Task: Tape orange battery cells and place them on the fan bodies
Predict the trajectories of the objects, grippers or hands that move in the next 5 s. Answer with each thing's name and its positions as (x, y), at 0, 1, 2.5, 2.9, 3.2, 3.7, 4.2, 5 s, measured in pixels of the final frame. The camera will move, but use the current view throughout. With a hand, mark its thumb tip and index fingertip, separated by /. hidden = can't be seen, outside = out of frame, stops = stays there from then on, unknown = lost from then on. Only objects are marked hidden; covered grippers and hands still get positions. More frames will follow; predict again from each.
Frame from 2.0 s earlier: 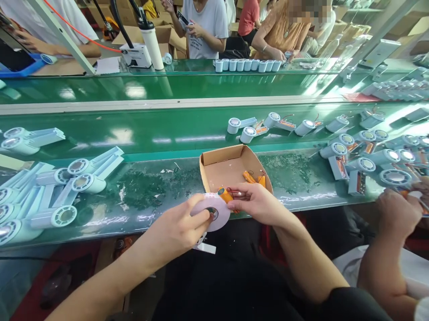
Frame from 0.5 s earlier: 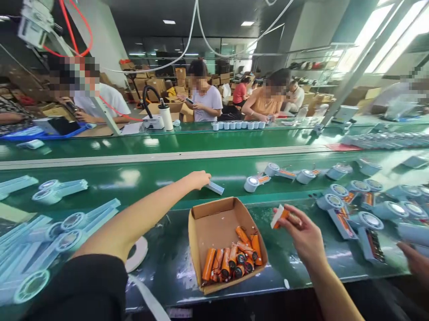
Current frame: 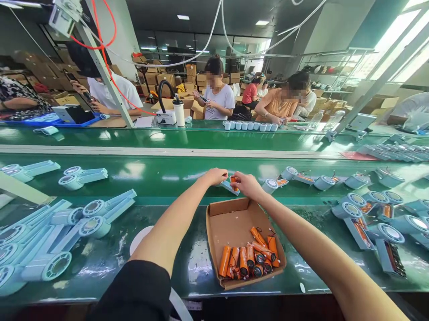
white tape roll: (142, 243) (150, 242) (185, 269) (201, 272) (209, 273) (190, 291) (164, 261) (164, 261)
orange battery cell: (235, 181) (254, 195) stops
orange battery cell: hidden hidden hidden (220, 298) (234, 304) (289, 253) (307, 282) (262, 162)
light blue fan body: (229, 184) (246, 194) stops
light blue fan body: (107, 217) (107, 217) (107, 217) (107, 217) (107, 217) (107, 217) (118, 213) (230, 181)
left hand: (228, 181)/(225, 178) (150, 256)/(157, 241) (175, 282)/(186, 275) (187, 279)/(198, 276) (199, 279)/(207, 280) (187, 312)/(187, 299) (115, 220)/(121, 220) (220, 184)/(224, 185)
right hand: (232, 184)/(230, 181) (297, 246)/(297, 259) (239, 234)/(231, 225) (227, 279)/(230, 286) (230, 283)/(224, 278) (294, 239)/(297, 234) (296, 289)/(295, 250) (250, 179)/(253, 172)

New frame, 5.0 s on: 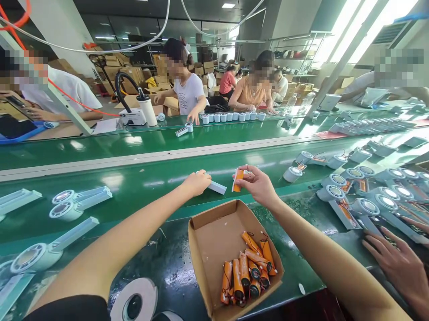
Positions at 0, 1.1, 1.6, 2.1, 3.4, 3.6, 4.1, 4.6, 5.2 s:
white tape roll: (134, 303) (134, 303) (134, 303) (137, 307) (161, 313) outside (239, 225) (246, 306) outside
orange battery cell: (238, 180) (218, 191) (265, 184) stops
orange battery cell: hidden hidden hidden (223, 239) outside outside (292, 246) (296, 281) outside
light blue fan body: (213, 185) (210, 189) (257, 186) stops
left hand: (204, 189)/(208, 189) (218, 180)/(215, 180) (176, 255)/(180, 243) outside/(136, 306) outside outside (158, 314)/(170, 297) (237, 310)/(238, 284) outside
right hand: (234, 182)/(236, 172) (218, 195)/(217, 191) (243, 237)/(237, 229) (240, 241)/(234, 237) outside outside/(220, 287) (267, 253)/(271, 230) (283, 289)/(272, 244) outside/(260, 305)

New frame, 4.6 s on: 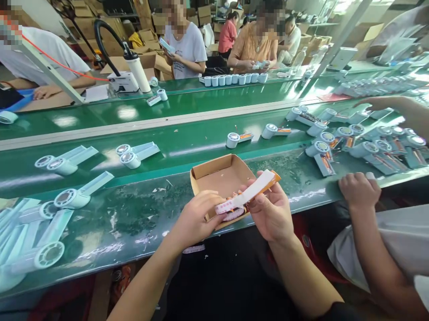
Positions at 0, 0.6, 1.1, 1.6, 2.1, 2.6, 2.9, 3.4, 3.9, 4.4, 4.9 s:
white tape roll: (231, 212) (215, 231) (132, 218) (132, 218) (132, 218) (132, 218) (132, 218) (135, 218) (85, 241) (155, 223) (178, 227)
orange battery cell: (265, 185) (237, 212) (288, 177) (292, 162) (221, 141) (220, 148) (229, 144) (257, 132) stops
orange battery cell: hidden hidden hidden hidden hidden hidden hidden hidden hidden (215, 213) (200, 206)
light blue fan body: (137, 156) (137, 156) (137, 156) (180, 142) (214, 144) (212, 143) (210, 143) (253, 130) stops
left hand: (225, 215)/(227, 203) (216, 230)/(217, 227) (138, 194)/(141, 188) (175, 157)/(182, 156) (211, 141)/(212, 143) (218, 139)/(215, 140) (215, 136)/(215, 136) (130, 237)/(138, 227) (101, 247)/(107, 238) (151, 238)/(159, 230) (173, 235)/(184, 230)
right hand: (257, 194)/(254, 174) (227, 229)/(239, 203) (261, 205)/(268, 161) (287, 162)/(289, 150) (219, 145)/(216, 141) (219, 151)/(216, 147) (221, 151)/(221, 151) (213, 164)/(212, 156) (176, 301)/(172, 282) (222, 211)/(218, 212) (215, 206)/(211, 193)

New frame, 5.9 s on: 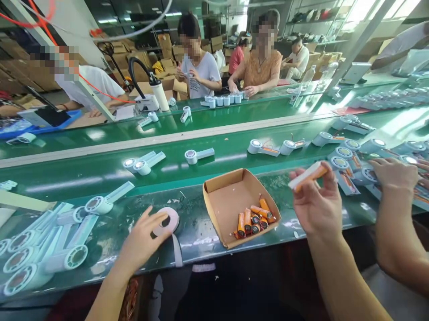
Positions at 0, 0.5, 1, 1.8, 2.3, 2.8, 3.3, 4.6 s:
white tape roll: (165, 222) (170, 220) (170, 220) (165, 219) (174, 221) (202, 237) (182, 228) (206, 228)
orange battery cell: (310, 177) (280, 172) (219, 154) (233, 165) stops
orange battery cell: hidden hidden hidden (242, 229) (216, 221) (225, 239) (214, 226) (279, 175)
light blue fan body: (198, 155) (214, 157) (216, 156) (226, 163) stops
left hand: (172, 224)/(173, 215) (206, 163)/(209, 162) (213, 155)/(215, 157) (166, 212)/(168, 205) (174, 237)/(177, 227) (190, 248)/(202, 245) (177, 240)/(185, 235) (201, 240)/(206, 229)
right hand: (303, 178)/(318, 162) (281, 175)/(287, 164) (221, 160)/(216, 158) (238, 226)/(231, 227) (214, 221)/(213, 194) (227, 246)/(203, 211) (203, 303)/(197, 302) (276, 182)/(276, 179)

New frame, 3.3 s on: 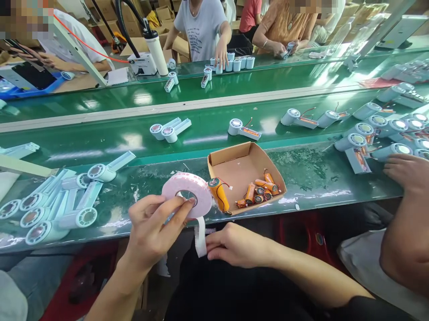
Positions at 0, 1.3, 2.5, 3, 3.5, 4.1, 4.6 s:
white tape roll: (187, 196) (210, 199) (172, 193) (172, 193) (172, 193) (172, 193) (177, 199)
orange battery cell: (220, 195) (298, 143) (255, 112) hidden hidden (238, 129) (238, 129)
light blue fan body: (176, 130) (176, 130) (222, 128) (227, 134) (228, 131) (231, 127) (231, 127)
left hand: (182, 207)/(191, 201) (205, 208)/(210, 198) (215, 135)/(218, 137) (225, 127)/(219, 133) unknown
right hand: (208, 259)/(202, 258) (293, 152)/(292, 149) (252, 114)/(258, 108) unknown

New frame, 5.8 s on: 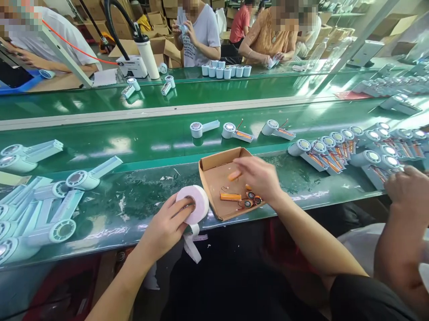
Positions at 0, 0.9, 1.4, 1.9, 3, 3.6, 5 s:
white tape roll: (192, 204) (204, 203) (199, 213) (158, 208) (158, 208) (155, 202) hidden
orange battery cell: (235, 175) (226, 193) (273, 155) (289, 140) (220, 139) hidden hidden
light blue fan body: (203, 128) (203, 128) (203, 128) (218, 122) (220, 134) (225, 128) (225, 128)
left hand: (182, 211)/(195, 206) (193, 208)/(208, 205) (193, 222)/(202, 214) (221, 130)/(219, 126) unknown
right hand: (238, 163)/(232, 163) (232, 204)/(232, 178) (268, 163)/(264, 155) (281, 144)/(294, 134) (216, 143)/(217, 142) (224, 189)/(226, 188) unknown

